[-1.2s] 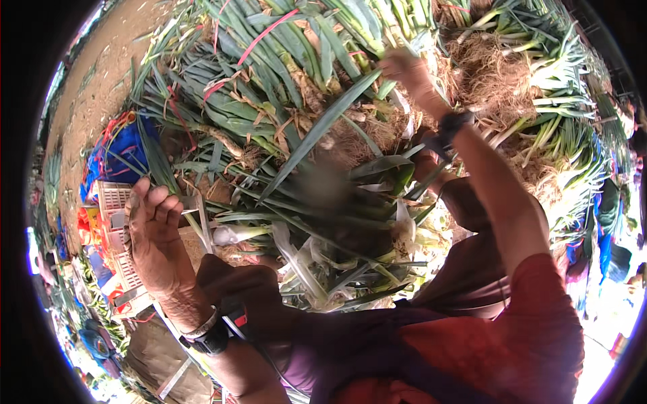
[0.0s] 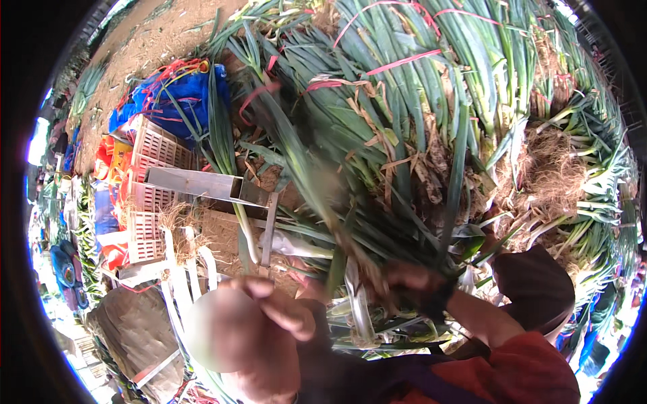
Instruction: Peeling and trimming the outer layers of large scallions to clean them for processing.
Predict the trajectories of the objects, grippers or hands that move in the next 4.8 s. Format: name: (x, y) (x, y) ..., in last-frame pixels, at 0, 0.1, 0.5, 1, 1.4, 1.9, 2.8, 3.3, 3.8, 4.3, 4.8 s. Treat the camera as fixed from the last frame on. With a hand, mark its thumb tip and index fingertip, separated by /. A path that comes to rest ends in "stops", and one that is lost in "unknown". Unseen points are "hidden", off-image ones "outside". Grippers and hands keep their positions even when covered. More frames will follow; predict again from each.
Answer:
large scallion: (315, 192) (326, 198) (368, 215) (485, 274) (461, 212) (457, 247) (493, 197) (511, 181) (475, 229) (479, 205) (449, 245)
left hand: (235, 289)/(260, 275) (260, 271)/(285, 258) (287, 226)/(282, 200) (470, 305)/(480, 263) (445, 245)/(433, 227) (443, 251)/(426, 212) (481, 260)/(470, 276) (392, 192)/(360, 178) (504, 249)/(509, 210) (497, 274)/(496, 267) (423, 267)/(453, 182)
right hand: (382, 271)/(374, 274) (386, 305)/(380, 303) (420, 316)/(417, 313) (463, 369)/(437, 365) (445, 314)/(457, 298) (448, 365)/(426, 346) (461, 254)/(461, 240) (475, 279)/(491, 267) (443, 327)/(452, 306) (450, 299)/(466, 284) (446, 326)/(461, 290)

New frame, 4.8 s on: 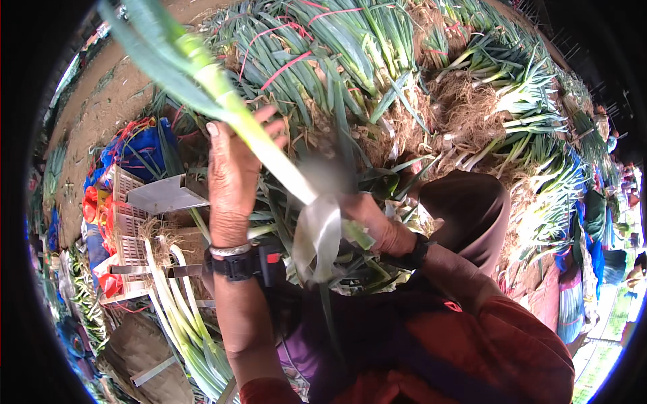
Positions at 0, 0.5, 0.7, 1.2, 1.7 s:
large scallion: (258, 141) (232, 168) (237, 187) (272, 194) (191, 189)
left hand: (202, 128)/(242, 110) (177, 134)/(210, 114) (169, 138)/(203, 119) (201, 141)/(228, 135) (117, 172)/(144, 119)
right hand: (335, 229)/(329, 193) (305, 250)/(297, 230) (351, 282)/(346, 267) (431, 312)/(429, 296) (398, 261)/(384, 247)

